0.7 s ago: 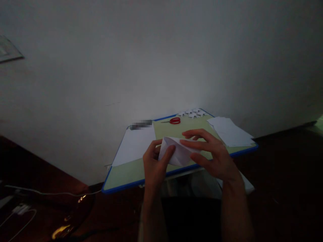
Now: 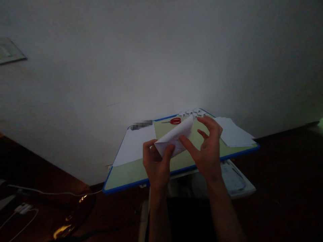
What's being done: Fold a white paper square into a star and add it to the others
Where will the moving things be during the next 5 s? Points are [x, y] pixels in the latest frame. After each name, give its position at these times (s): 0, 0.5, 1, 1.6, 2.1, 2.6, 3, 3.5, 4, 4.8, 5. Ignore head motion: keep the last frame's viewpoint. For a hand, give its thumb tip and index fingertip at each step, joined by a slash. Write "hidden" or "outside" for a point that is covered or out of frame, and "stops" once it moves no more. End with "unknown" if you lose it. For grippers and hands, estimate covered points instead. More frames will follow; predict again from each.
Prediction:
folded white paper: [176, 138] [172, 134] [169, 154] [166, 149] [167, 150] [167, 156] [167, 158] [175, 157] [173, 157] [173, 155] [177, 157]
left hand: [172, 145]/[157, 144] [169, 142]/[154, 136] [165, 149]/[165, 143] [157, 141]/[157, 143] [161, 146]/[157, 147] [158, 150]/[151, 145] [154, 147]/[141, 141] [171, 157]/[168, 153] [172, 158]/[170, 158] [174, 155]/[172, 155] [175, 155]/[168, 148]
right hand: [182, 137]/[196, 119] [173, 139]/[181, 138] [173, 156]/[172, 149] [170, 149]/[170, 140] [172, 145]/[170, 139] [173, 153]/[170, 145] [171, 153]/[169, 144] [178, 156]/[174, 148] [179, 160]/[175, 150] [179, 157]/[173, 151] [180, 155]/[175, 151]

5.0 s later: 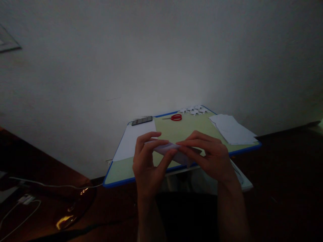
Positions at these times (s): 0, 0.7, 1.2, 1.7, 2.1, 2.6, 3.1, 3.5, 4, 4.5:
folded white paper: [177, 152] [174, 153] [175, 154] [192, 147] [177, 155] [175, 156] [173, 147] [180, 137] [180, 134] [179, 133]
left hand: [175, 151]/[167, 143] [163, 145]/[155, 144] [156, 143]/[159, 144] [151, 144]/[153, 139] [176, 149]/[174, 148] [171, 147]/[171, 150] [179, 145]/[176, 143] [179, 143]/[178, 153] [184, 143]/[180, 145] [168, 138]/[171, 138]
right hand: [181, 150]/[175, 146] [182, 148]/[178, 146] [184, 148]/[182, 146] [201, 140]/[201, 140] [185, 149]/[183, 148] [182, 150]/[180, 148] [181, 142]/[179, 141] [190, 130]/[189, 129] [193, 128]/[191, 126] [190, 129]/[190, 127]

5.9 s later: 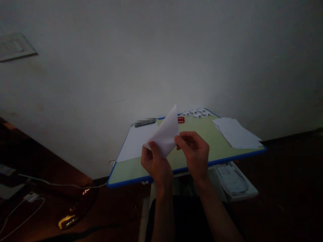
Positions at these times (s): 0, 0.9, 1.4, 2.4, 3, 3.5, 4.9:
folded white paper: [166, 134] [181, 159] [182, 165] [169, 156] [164, 139] [174, 133] [175, 138]
left hand: [150, 140]/[157, 144] [178, 149]/[175, 160] [176, 147]/[178, 152] [145, 141]/[146, 146] [142, 144]/[143, 150] [158, 138]/[153, 139] [168, 140]/[170, 146]
right hand: [174, 137]/[178, 137] [184, 151]/[181, 148] [181, 152]/[182, 153] [194, 150]/[198, 155] [161, 157]/[164, 147] [177, 137]/[181, 144] [178, 136]/[179, 145]

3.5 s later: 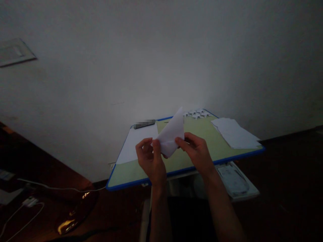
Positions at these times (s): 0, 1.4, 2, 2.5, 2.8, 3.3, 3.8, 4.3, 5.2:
folded white paper: [172, 134] [174, 140] [167, 151] [167, 152] [165, 160] [165, 162] [165, 162] [177, 134] [176, 139]
left hand: [157, 140]/[151, 140] [166, 142]/[168, 147] [155, 141]/[158, 153] [151, 143]/[158, 152] [145, 142]/[151, 153] [142, 143]/[149, 155] [144, 143]/[150, 150] [179, 146]/[168, 134] [171, 142]/[173, 139]
right hand: [175, 139]/[179, 145] [176, 137]/[178, 146] [168, 148]/[180, 157] [168, 148]/[180, 157] [164, 158]/[175, 164] [162, 159]/[174, 165] [164, 159]/[176, 164] [182, 134]/[177, 133] [179, 136]/[175, 133]

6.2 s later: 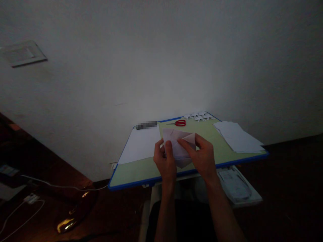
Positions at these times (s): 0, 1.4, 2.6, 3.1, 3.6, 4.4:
folded white paper: [178, 147] [187, 140] [197, 155] [188, 143] [180, 144] [189, 142]
left hand: [168, 140]/[168, 141] [179, 145]/[179, 149] [189, 153]/[187, 160] [180, 143]/[178, 146] [175, 141]/[173, 155] [180, 144]/[177, 160]
right hand: [179, 140]/[183, 144] [192, 134]/[199, 133] [205, 135]/[203, 136] [194, 137]/[198, 139] [185, 140]/[190, 143] [192, 135]/[206, 123]

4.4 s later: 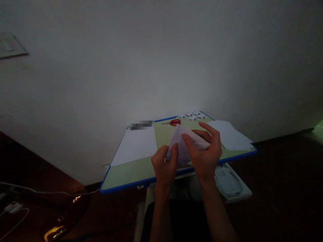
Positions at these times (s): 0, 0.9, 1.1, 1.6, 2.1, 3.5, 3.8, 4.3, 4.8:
folded white paper: [183, 143] [177, 156] [173, 156] [185, 145] [185, 138] [176, 137] [179, 139] [179, 140] [184, 151]
left hand: [174, 145]/[171, 161] [161, 143]/[163, 146] [156, 142]/[158, 154] [184, 155]/[177, 149] [177, 145]/[175, 145] [172, 143]/[173, 141] [173, 145]/[173, 142] [173, 145]/[173, 144] [177, 148]/[180, 150]
right hand: [186, 135]/[199, 124] [174, 151]/[190, 118] [174, 149]/[181, 121] [188, 135]/[184, 133] [190, 132]/[190, 137] [185, 141]/[182, 121] [181, 142]/[182, 123] [180, 144]/[179, 130] [181, 146]/[182, 137]

